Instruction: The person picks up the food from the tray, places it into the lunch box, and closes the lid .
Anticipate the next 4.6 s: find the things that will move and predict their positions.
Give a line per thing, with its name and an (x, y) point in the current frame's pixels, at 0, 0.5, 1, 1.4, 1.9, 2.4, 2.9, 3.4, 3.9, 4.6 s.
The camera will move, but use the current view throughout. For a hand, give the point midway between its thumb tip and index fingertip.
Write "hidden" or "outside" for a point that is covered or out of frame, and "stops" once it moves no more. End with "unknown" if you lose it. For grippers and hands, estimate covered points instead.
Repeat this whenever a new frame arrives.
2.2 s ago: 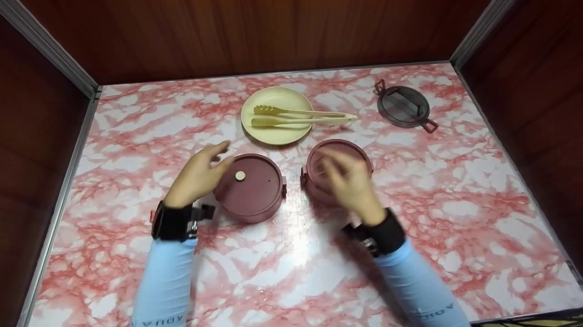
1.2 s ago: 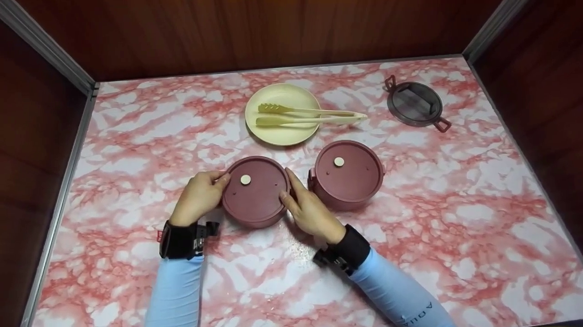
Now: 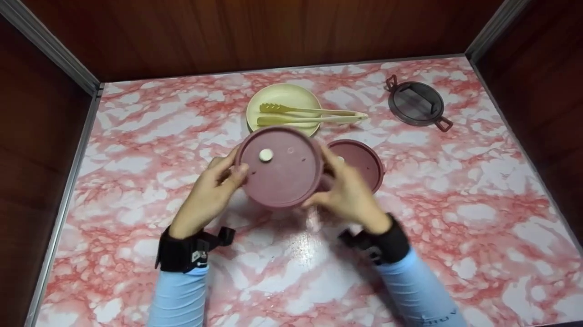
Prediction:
maroon round lunch box tier with white-knob cover: (280, 167) (347, 153) (359, 156) stops
left hand: (252, 152) (326, 154) (341, 155) (340, 155) (338, 158) (336, 157) (326, 151) (326, 161) (323, 162) (312, 166)
right hand: (313, 169) (377, 153) (387, 154) (386, 155) (384, 158) (387, 157) (397, 147) (394, 153) (393, 154) (399, 163)

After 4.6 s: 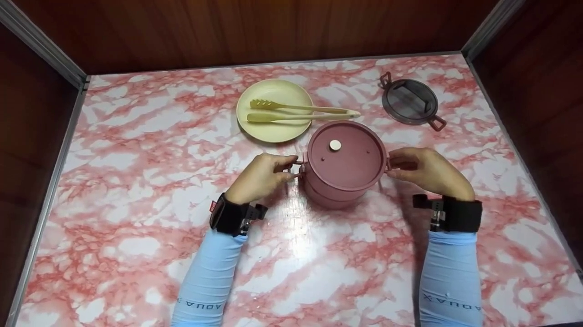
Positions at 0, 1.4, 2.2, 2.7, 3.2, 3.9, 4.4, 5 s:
left hand: (302, 165) (316, 150) (317, 148) (319, 150) (320, 150) (320, 151) (320, 155) (321, 156)
right hand: (390, 163) (381, 149) (379, 148) (378, 147) (379, 148) (381, 147) (430, 91) (416, 88)

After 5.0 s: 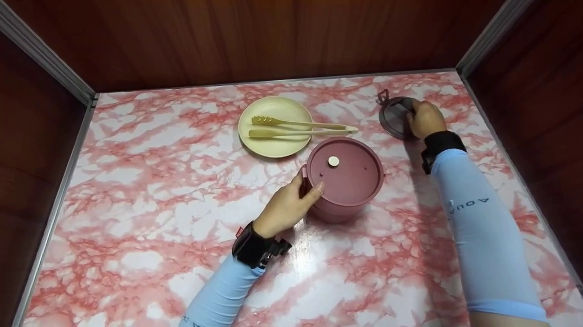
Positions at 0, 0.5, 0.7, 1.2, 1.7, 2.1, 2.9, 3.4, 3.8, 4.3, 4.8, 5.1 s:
dark transparent lid with handle and side clips: (403, 118) (406, 124) (408, 122) (410, 118) (372, 149) (348, 166) (342, 171) (341, 172) (341, 172) (341, 172) (344, 173) (346, 171)
left hand: (320, 172) (319, 172) (320, 171) (320, 171) (321, 171) (325, 177) (327, 186) (329, 185) (329, 185) (326, 186) (305, 163) (322, 172)
right hand: (412, 105) (416, 107) (419, 105) (415, 98) (376, 130) (350, 150) (339, 159) (341, 159) (340, 158) (340, 158) (379, 138) (386, 152)

